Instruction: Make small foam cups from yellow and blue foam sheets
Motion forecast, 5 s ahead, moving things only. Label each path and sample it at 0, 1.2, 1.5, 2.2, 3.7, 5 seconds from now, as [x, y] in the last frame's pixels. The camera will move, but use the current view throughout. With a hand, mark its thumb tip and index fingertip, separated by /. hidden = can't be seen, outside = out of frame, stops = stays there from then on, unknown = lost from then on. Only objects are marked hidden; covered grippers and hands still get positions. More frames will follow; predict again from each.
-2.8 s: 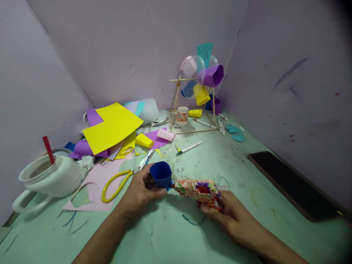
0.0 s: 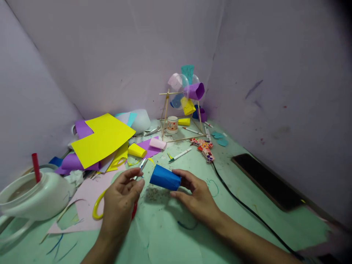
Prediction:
blue foam cup: [165, 178] [156, 192] stops
left hand: [150, 180]/[141, 169] [158, 198]/[153, 212] [158, 199]/[153, 210] [159, 199]/[150, 208] [160, 197]/[153, 208] [159, 200]/[153, 209]
right hand: [170, 194]/[170, 172] [169, 199]/[165, 186] [170, 200]/[166, 188] [166, 198]/[171, 196] [169, 200]/[171, 185] [181, 205]/[173, 178]

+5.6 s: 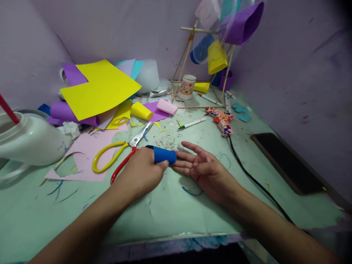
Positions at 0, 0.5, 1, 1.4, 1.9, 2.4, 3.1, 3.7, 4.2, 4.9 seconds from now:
blue foam cup: [163, 155] [163, 155] [167, 153] [169, 157] [167, 154] [171, 163] [168, 156] [179, 151] [169, 151] [172, 147]
left hand: [166, 163]/[159, 171] [165, 164]/[158, 172] [175, 163]/[165, 167] [171, 169]/[164, 178] [171, 163]/[168, 167] [171, 174]/[171, 182] [167, 165]/[171, 164] [161, 161]/[145, 127] [171, 149]/[160, 132] [168, 150]/[155, 132]
right hand: [192, 174]/[184, 144] [191, 172]/[185, 142] [195, 166]/[193, 138] [188, 154]/[190, 141] [191, 147]/[192, 139] [182, 156]/[182, 144] [189, 155]/[186, 140] [191, 177]/[174, 148] [187, 167]/[171, 143] [188, 159]/[172, 147]

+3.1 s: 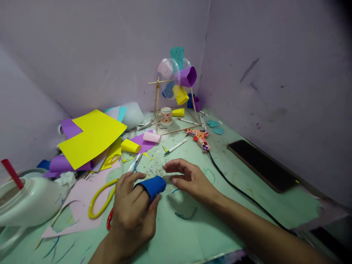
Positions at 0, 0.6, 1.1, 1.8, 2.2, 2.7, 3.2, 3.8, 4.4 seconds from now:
blue foam cup: [153, 187] [160, 181] [152, 183] [153, 179] [150, 180] [155, 190] [153, 191] [152, 196] [166, 171]
left hand: [154, 195]/[155, 195] [142, 196]/[126, 172] [151, 182]/[144, 167] [149, 183]/[139, 168] [153, 182]/[150, 169] [156, 199]/[155, 172] [155, 195]/[158, 188] [153, 197]/[157, 190] unknown
right hand: [172, 182]/[167, 168] [170, 204]/[157, 179] [166, 196]/[155, 174] [165, 188]/[155, 178] [163, 191]/[158, 177] [161, 202]/[153, 192] [166, 197]/[158, 204] [161, 220]/[150, 218] [164, 178]/[166, 185]

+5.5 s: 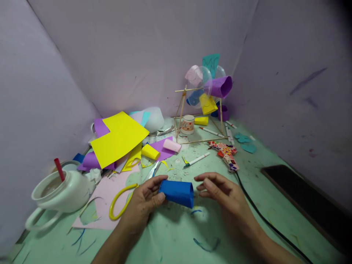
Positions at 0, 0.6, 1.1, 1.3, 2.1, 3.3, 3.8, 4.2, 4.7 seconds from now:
blue foam cup: [177, 193] [196, 196] [201, 196] [201, 192] [202, 187] [213, 193] [216, 185] [260, 176] [214, 189]
scissors with red and yellow handles: [144, 183] [144, 183] [145, 185] [144, 186] [125, 175] [176, 192] [155, 185] [167, 187] [168, 193]
left hand: [168, 194]/[167, 178] [161, 192]/[157, 175] [147, 194]/[148, 186] [138, 199]/[142, 188] [128, 187]/[123, 175] [170, 211]/[174, 186] [165, 206]/[172, 192] [162, 211]/[165, 186] [174, 212]/[170, 187]
right hand: [198, 183]/[192, 182] [205, 176]/[184, 179] [210, 170]/[190, 179] [210, 169]/[191, 177] [210, 176]/[198, 172] [236, 196]/[206, 171] [245, 180]/[208, 168] [318, 174]/[247, 152] [240, 185]/[206, 169]

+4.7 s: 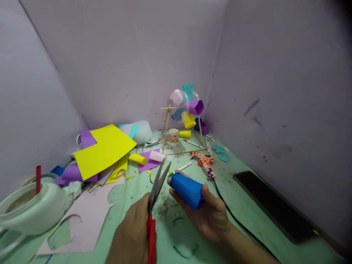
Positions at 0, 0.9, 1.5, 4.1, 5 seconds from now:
blue foam cup: [188, 190] [181, 205] [182, 203] [184, 198] [182, 203]
scissors with red and yellow handles: [151, 202] [156, 206] [157, 206] [155, 209] [154, 209]
left hand: [154, 217]/[152, 194] [155, 228]/[157, 200] [150, 221]/[155, 200] [149, 225]/[157, 201] [146, 225]/[155, 203]
right hand: [205, 183]/[183, 174] [193, 211]/[176, 182] [194, 211]/[175, 181] [192, 218]/[175, 173] [188, 227]/[170, 180]

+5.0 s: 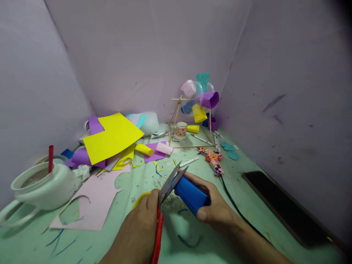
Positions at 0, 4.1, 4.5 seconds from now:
right hand: [200, 218]/[178, 172] [201, 218]/[182, 172] [213, 200]/[186, 167]

